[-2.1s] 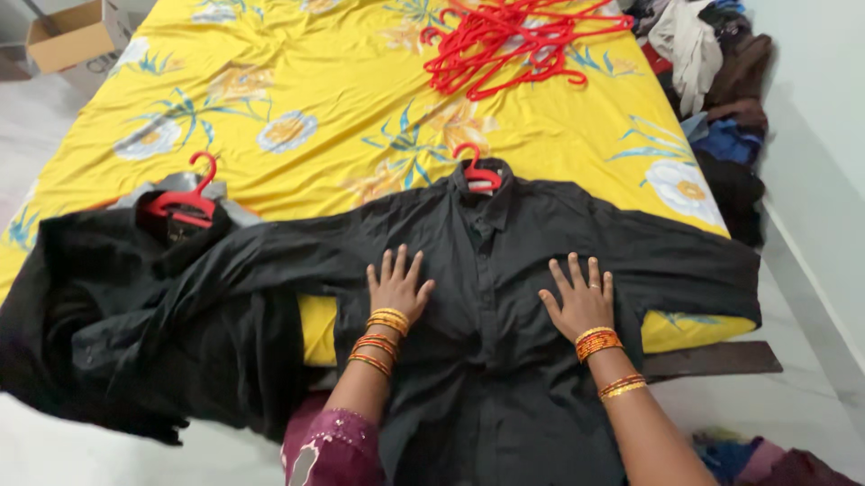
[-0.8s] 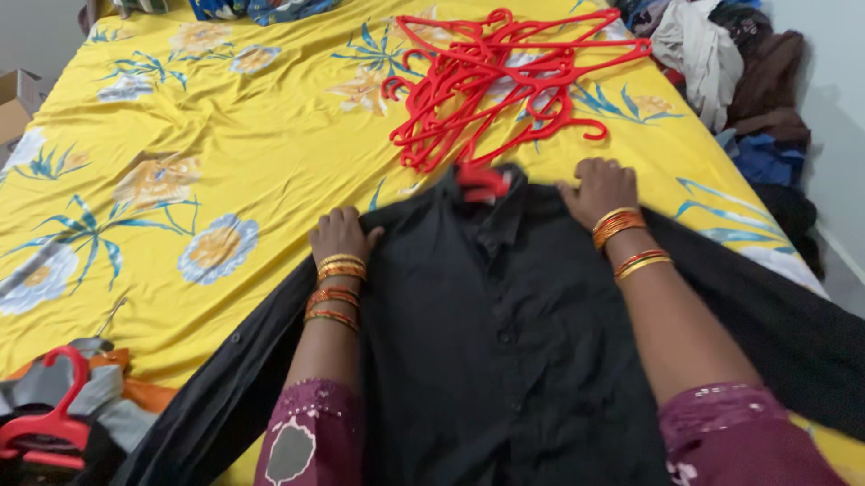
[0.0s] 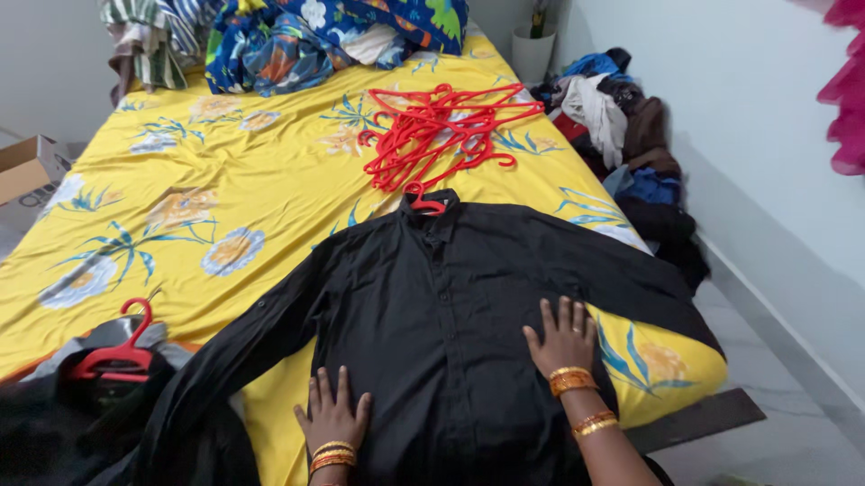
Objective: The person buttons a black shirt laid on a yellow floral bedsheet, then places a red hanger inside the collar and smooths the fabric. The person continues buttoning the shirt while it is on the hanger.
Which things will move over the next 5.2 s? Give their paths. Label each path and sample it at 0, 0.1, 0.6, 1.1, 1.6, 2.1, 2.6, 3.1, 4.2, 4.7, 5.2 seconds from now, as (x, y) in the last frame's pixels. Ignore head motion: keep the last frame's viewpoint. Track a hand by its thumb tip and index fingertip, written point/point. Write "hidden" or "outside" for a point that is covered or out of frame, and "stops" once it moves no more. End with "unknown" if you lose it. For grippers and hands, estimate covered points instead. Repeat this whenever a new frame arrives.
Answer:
left hand: (368, 394)/(342, 366) (362, 403)/(336, 378) (332, 430)/(314, 439) (339, 467)/(336, 453) (333, 477)/(310, 440) (441, 485)/(449, 463) outside (428, 384)/(414, 351) (437, 378)/(436, 371) (443, 377)/(437, 372) (446, 373)/(440, 372)
right hand: (527, 329)/(546, 298) (543, 345)/(565, 315) (588, 378)/(607, 370) (599, 405)/(602, 415) (609, 416)/(623, 401) (510, 482)/(497, 468) outside (475, 355)/(482, 322) (444, 393)/(455, 374) (465, 367)/(466, 355) (459, 372)/(462, 360)

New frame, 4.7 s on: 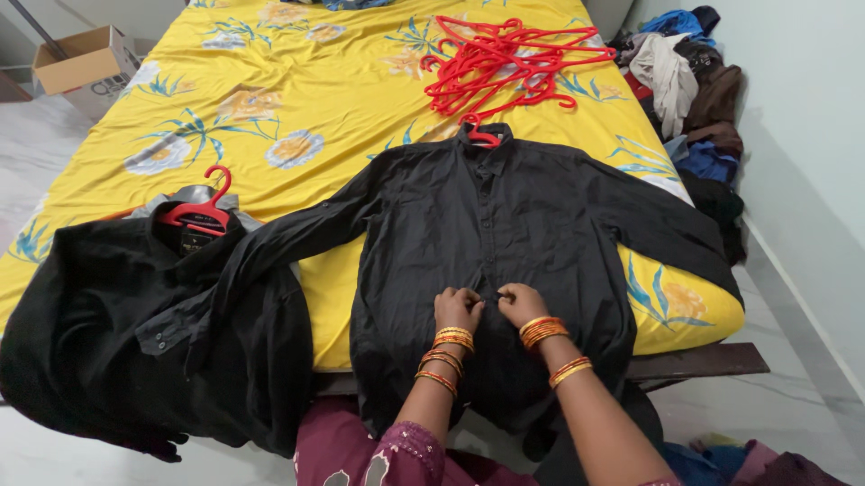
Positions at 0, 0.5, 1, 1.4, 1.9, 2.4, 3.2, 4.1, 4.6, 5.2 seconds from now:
left hand: (480, 304)/(475, 298) (482, 302)/(476, 301) (483, 300)/(477, 300) (482, 299)/(477, 301) (490, 296)/(476, 297) (479, 296)/(475, 294) (474, 294)/(472, 295) (480, 301)/(467, 305) (477, 298)/(472, 298) (474, 329)/(472, 318)
right hand: (500, 301)/(502, 292) (493, 305)/(496, 296) (493, 303)/(494, 295) (485, 309)/(492, 301) (483, 306)/(490, 297) (483, 305)/(491, 300) (487, 300)/(493, 300) (483, 303)/(494, 309) (487, 298)/(492, 300) (485, 319)/(494, 316)

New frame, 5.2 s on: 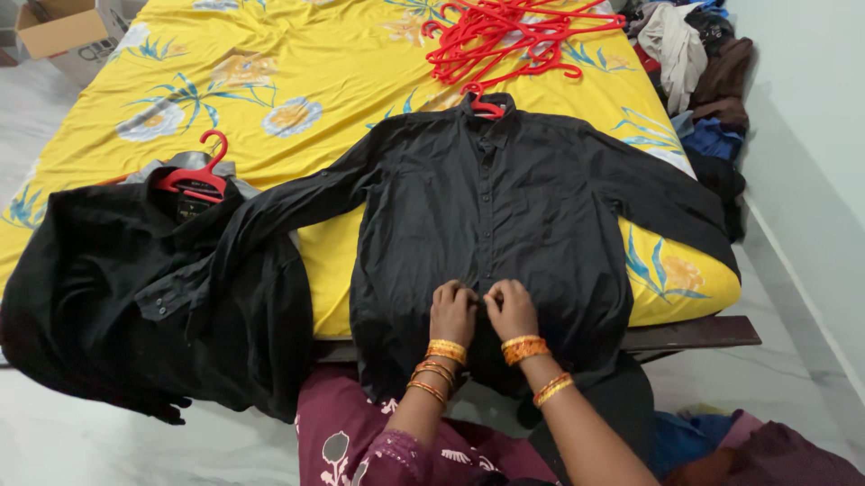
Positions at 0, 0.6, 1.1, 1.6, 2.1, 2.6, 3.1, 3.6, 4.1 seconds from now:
left hand: (475, 305)/(473, 295) (476, 322)/(470, 326) (479, 322)/(473, 326) (491, 321)/(489, 323) (486, 321)/(486, 324) (488, 324)/(486, 326) (488, 324)/(484, 326) (487, 323)/(483, 323) (481, 321)/(480, 325)
right hand: (486, 295)/(495, 293) (490, 329)/(499, 315) (496, 322)/(502, 314) (499, 315)/(507, 308) (497, 319)/(506, 309) (497, 325)/(497, 322) (499, 325)/(497, 319) (495, 326)/(496, 326) (493, 329)/(499, 324)

